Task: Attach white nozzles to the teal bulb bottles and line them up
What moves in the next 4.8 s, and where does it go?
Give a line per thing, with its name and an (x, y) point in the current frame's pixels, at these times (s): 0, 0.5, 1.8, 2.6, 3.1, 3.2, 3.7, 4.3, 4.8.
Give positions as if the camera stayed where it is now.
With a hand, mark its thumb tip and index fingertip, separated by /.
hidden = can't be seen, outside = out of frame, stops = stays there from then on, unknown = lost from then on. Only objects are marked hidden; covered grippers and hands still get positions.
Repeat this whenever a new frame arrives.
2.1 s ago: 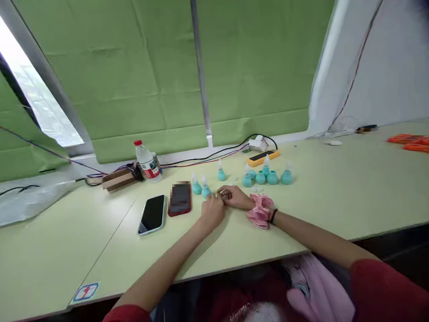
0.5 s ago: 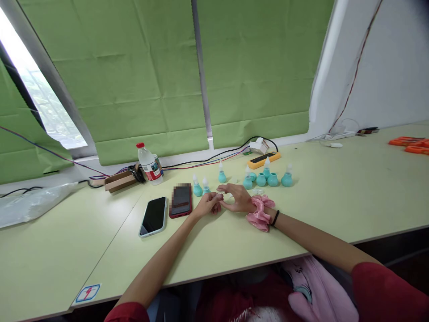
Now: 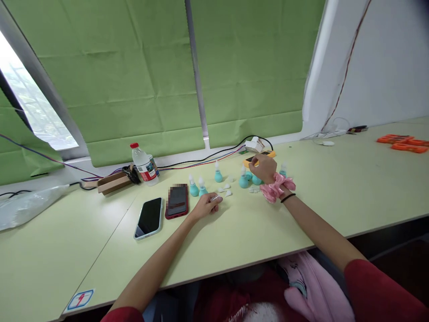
teal bulb bottle: (257, 180) (257, 177) (213, 208) (207, 208) (211, 207) (213, 208) (213, 205) stops
left hand: (222, 199)/(219, 207) (224, 199)/(222, 202) (216, 189)/(221, 200) (210, 190)/(212, 202) (213, 191)/(213, 204) (213, 191)/(213, 204) (218, 193)/(218, 205) (222, 197)/(220, 200) (220, 204)/(219, 203)
right hand: (253, 163)/(252, 162) (253, 171)/(255, 167) (216, 201)/(214, 193) (219, 207)/(220, 199) (219, 209)/(223, 201) (218, 208)/(223, 201) (221, 201)/(225, 203) (219, 193)/(223, 198) (231, 195)/(226, 188)

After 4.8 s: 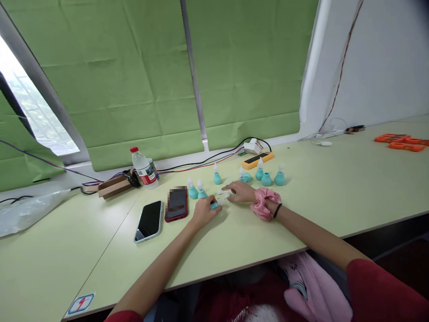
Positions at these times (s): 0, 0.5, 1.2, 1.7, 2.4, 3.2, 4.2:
teal bulb bottle: (214, 206) (212, 204) (211, 203) (211, 204) (210, 204) (208, 204) (205, 199)
translucent white nozzle: (221, 202) (219, 201) (217, 199) (217, 201) (208, 193) stops
small white tip cap: (227, 193) (226, 191) (221, 196) (220, 198) (207, 188) stops
left hand: (219, 206)/(217, 205) (220, 204)/(220, 203) (220, 202)/(219, 207) (220, 203)/(218, 201) (211, 192)/(208, 183) (210, 193)/(208, 179) (232, 217)/(233, 210)
right hand: (230, 197)/(225, 190) (227, 194)/(224, 192) (222, 194)/(225, 194) (221, 196)/(224, 196) (227, 184)/(226, 183) (226, 197)/(222, 198) (220, 183)/(221, 183)

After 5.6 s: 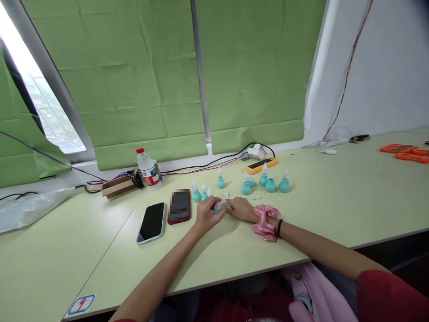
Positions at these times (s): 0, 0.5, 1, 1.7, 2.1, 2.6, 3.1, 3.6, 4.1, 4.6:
translucent white nozzle: (221, 204) (224, 212) (226, 217) (224, 215) (224, 214) (224, 214) (223, 213) (223, 214) (224, 214) (226, 214)
left hand: (224, 205)/(222, 204) (225, 220)/(224, 217) (228, 223)/(224, 218) (225, 218)/(224, 220) (226, 218)/(224, 221) (225, 218)/(223, 221) (224, 218)/(222, 221) (225, 217)/(225, 221) (225, 218)/(225, 221) (228, 218)/(227, 217)
right hand: (225, 209)/(223, 204) (229, 207)/(225, 204) (228, 208)/(226, 206) (228, 212)/(227, 212) (229, 213)/(227, 212) (228, 214)/(225, 212) (228, 213)/(223, 211) (229, 214)/(226, 215) (228, 215)/(226, 216) (228, 212)/(235, 218)

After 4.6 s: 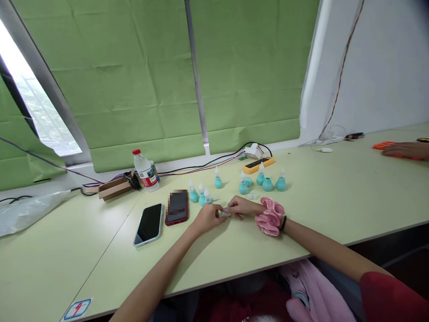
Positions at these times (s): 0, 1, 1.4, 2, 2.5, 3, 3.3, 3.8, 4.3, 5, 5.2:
teal bulb bottle: (267, 184) (267, 184) (267, 185) (267, 186) (254, 188) (223, 216) (224, 215) (224, 212) (217, 209) stops
translucent white nozzle: (224, 214) (224, 216) (224, 216) (225, 216) (224, 213) (222, 201) (224, 202) (227, 200) (229, 202) (228, 209) (229, 208)
left hand: (225, 218)/(225, 217) (223, 220)/(223, 217) (224, 220)/(221, 218) (225, 219)/(222, 217) (227, 217)/(225, 213) (224, 206)/(223, 203) (226, 205)/(226, 204) (228, 217)/(227, 194) (228, 210)/(225, 202) (229, 215)/(225, 217) (229, 214)/(225, 217)
right hand: (225, 212)/(233, 218) (240, 188)/(242, 192) (255, 182)/(257, 183) (267, 183)/(264, 176) (256, 188)/(254, 184) (225, 211)/(220, 194) (225, 209)/(223, 201) (226, 204)/(225, 198) (231, 204)/(229, 201) (233, 213)/(226, 206) (231, 211)/(226, 208)

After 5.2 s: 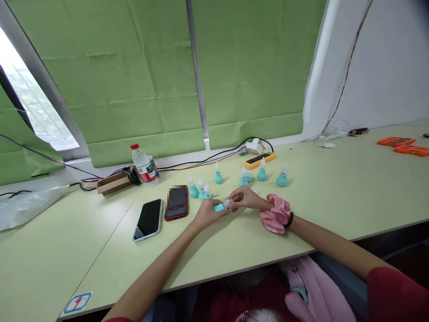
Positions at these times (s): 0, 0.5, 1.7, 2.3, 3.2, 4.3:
right hand: (231, 208)/(226, 204) (226, 202)/(227, 205) (224, 199)/(229, 207) (244, 182)/(244, 185) (236, 204)/(231, 201) (238, 212)/(233, 212)

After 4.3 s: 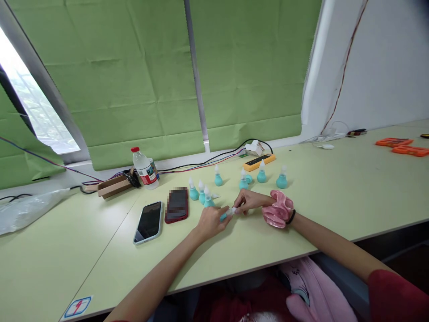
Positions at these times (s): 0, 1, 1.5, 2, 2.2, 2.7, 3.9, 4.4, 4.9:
teal bulb bottle: (223, 216) (223, 214) (220, 208) (234, 205) (237, 191) (227, 186) (224, 185) (224, 185) hidden
translucent white nozzle: (230, 213) (229, 210) (225, 199) (234, 191) (238, 179) (226, 177) (223, 177) (223, 177) hidden
small white tip cap: (234, 210) (233, 207) (228, 194) (234, 184) (239, 174) hidden (223, 173) (223, 173) hidden
left hand: (231, 216)/(230, 213) (230, 214)/(229, 205) (227, 204)/(226, 198) (225, 203)/(227, 192) (234, 216)/(233, 197) (242, 206)/(231, 195) (230, 220)/(227, 217) (231, 222)/(228, 220) (228, 218)/(226, 216)
right hand: (238, 214)/(233, 214) (234, 208)/(235, 212) (232, 197)/(226, 199) (234, 186)/(234, 188) (238, 171)/(238, 172) (224, 175)/(227, 174) (230, 212)/(232, 215) unknown

